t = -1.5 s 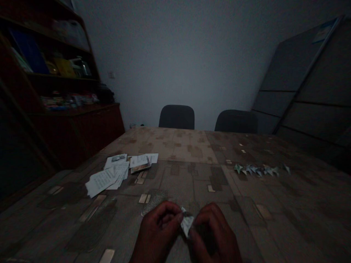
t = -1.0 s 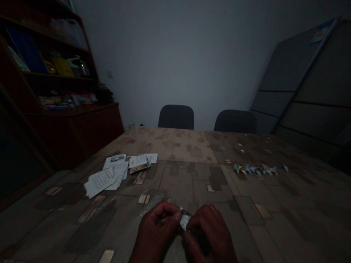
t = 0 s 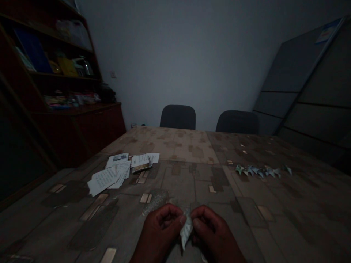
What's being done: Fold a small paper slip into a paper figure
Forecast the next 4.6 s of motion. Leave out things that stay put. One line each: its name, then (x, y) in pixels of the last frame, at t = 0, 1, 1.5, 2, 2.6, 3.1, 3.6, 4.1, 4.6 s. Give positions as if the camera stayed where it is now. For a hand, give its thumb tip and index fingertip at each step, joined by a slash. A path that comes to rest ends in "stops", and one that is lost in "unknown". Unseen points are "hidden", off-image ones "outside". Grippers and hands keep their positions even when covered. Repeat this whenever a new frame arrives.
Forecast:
small folded white printed paper slip: (186, 228) (189, 234) (189, 240) (190, 241) (187, 238) (188, 228) (188, 223) (189, 223) (187, 229)
left hand: (188, 215)/(184, 224) (195, 226)/(188, 227) (193, 230)/(189, 235) (187, 240)/(186, 239) (186, 230)/(183, 230) (189, 216)/(185, 210) (192, 234)/(186, 217) (190, 224)/(185, 219) (190, 220)/(183, 224)
right hand: (192, 216)/(190, 225) (188, 222)/(195, 227) (188, 225)/(194, 230) (193, 218)/(198, 228) (196, 214)/(197, 224) (188, 223)/(196, 226) (193, 224)/(199, 226) (191, 222)/(194, 219) (191, 224)/(192, 218)

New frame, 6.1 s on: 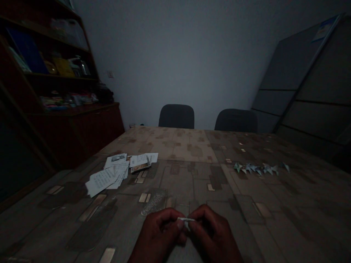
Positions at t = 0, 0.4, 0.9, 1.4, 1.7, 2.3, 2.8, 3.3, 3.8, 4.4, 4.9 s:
small folded white printed paper slip: (186, 221) (186, 218) (189, 220) (188, 219) (188, 220) (190, 225) (190, 222) (189, 219) (191, 216) stops
left hand: (187, 218)/(187, 229) (186, 215)/(186, 224) (188, 214)/(186, 223) (186, 213)/(185, 224) (191, 216)/(185, 227) (189, 219)/(185, 229) (191, 216)/(186, 227) (187, 213)/(180, 224) (188, 217)/(184, 226) (185, 213)/(182, 226) (184, 212)/(180, 225)
right hand: (190, 220)/(189, 229) (189, 219)/(189, 225) (189, 220)/(189, 227) (190, 217)/(192, 224) (189, 220)/(188, 226) (189, 215)/(190, 225) (191, 213)/(192, 223) (194, 205)/(187, 217) (187, 218)/(189, 224) (194, 210)/(192, 215) (201, 201)/(201, 213)

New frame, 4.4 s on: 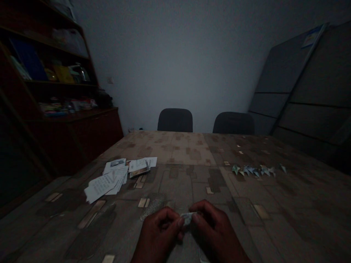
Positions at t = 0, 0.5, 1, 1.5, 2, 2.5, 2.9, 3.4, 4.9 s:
small folded white printed paper slip: (187, 218) (187, 219) (186, 220) (187, 222) (188, 223) (187, 222) (186, 225) stops
left hand: (184, 217)/(181, 231) (182, 217)/(179, 230) (187, 221)/(186, 224) (186, 217)/(183, 231) (184, 218)/(183, 232) (187, 218)/(185, 231) (186, 217)/(184, 234) (186, 222)/(186, 235) (186, 224)/(187, 241)
right hand: (192, 213)/(191, 219) (199, 204)/(200, 217) (194, 218)/(192, 224) (192, 215)/(190, 222) (196, 212)/(194, 218) (191, 216)/(192, 222) (191, 218)/(192, 226) (189, 223)/(188, 224) (194, 221)/(192, 228)

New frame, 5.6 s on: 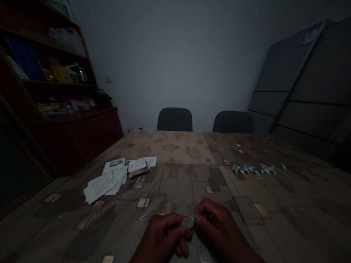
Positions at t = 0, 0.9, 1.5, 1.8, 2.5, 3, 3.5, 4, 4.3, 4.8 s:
small folded white printed paper slip: (189, 221) (188, 219) (184, 217) (182, 217) (182, 221) (181, 226) (182, 219) stops
left hand: (190, 225)/(192, 238) (182, 213)/(184, 225) (183, 213)/(188, 221) (182, 213)/(182, 221) (179, 223)/(178, 216) (179, 226)/(182, 221) (176, 205)/(175, 205) (184, 220)/(177, 226) (182, 219)/(179, 229) (182, 216)/(178, 231)
right hand: (196, 217)/(196, 226) (198, 220)/(199, 227) (192, 228)/(191, 232) (192, 227)/(190, 230) (192, 223)/(188, 218) (193, 226)/(185, 216) (192, 222)/(190, 220) (192, 228)/(184, 210) (190, 229)/(183, 217) (190, 230)/(184, 214)

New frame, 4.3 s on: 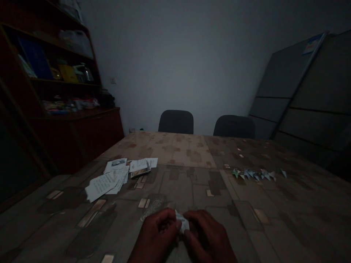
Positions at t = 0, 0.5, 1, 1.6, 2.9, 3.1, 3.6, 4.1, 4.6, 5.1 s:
left hand: (182, 221)/(179, 231) (182, 218)/(178, 233) (183, 221)/(180, 236) (185, 217)/(182, 223) (182, 222)/(183, 215) (183, 222)/(186, 226) (187, 225)/(182, 226) (178, 232)/(183, 222) (182, 227)/(182, 223) (185, 226)/(185, 219)
right hand: (190, 232)/(183, 220) (190, 232)/(184, 216) (194, 233)/(184, 220) (189, 236)/(183, 221) (196, 229)/(188, 226) (195, 228)/(188, 227) (195, 229)/(190, 230) (197, 230)/(188, 227) (195, 231)/(190, 230) (195, 234)/(187, 233)

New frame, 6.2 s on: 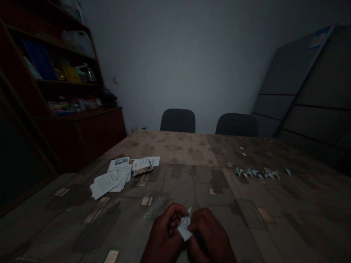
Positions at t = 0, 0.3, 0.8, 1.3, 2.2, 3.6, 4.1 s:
small folded white printed paper slip: (185, 226) (185, 227) (190, 228) (192, 229) (193, 231) (191, 236) (189, 232)
left hand: (189, 227)/(187, 220) (185, 229)/(186, 222) (186, 214)/(191, 217) (193, 228)/(191, 220) (193, 231)/(193, 222) (189, 234)/(201, 225) (185, 238)/(193, 212)
right hand: (197, 235)/(189, 237) (192, 237)/(187, 229) (199, 225)/(193, 226) (200, 230)/(193, 227) (202, 226)/(194, 226) (192, 238)/(187, 230) (195, 232)/(185, 228)

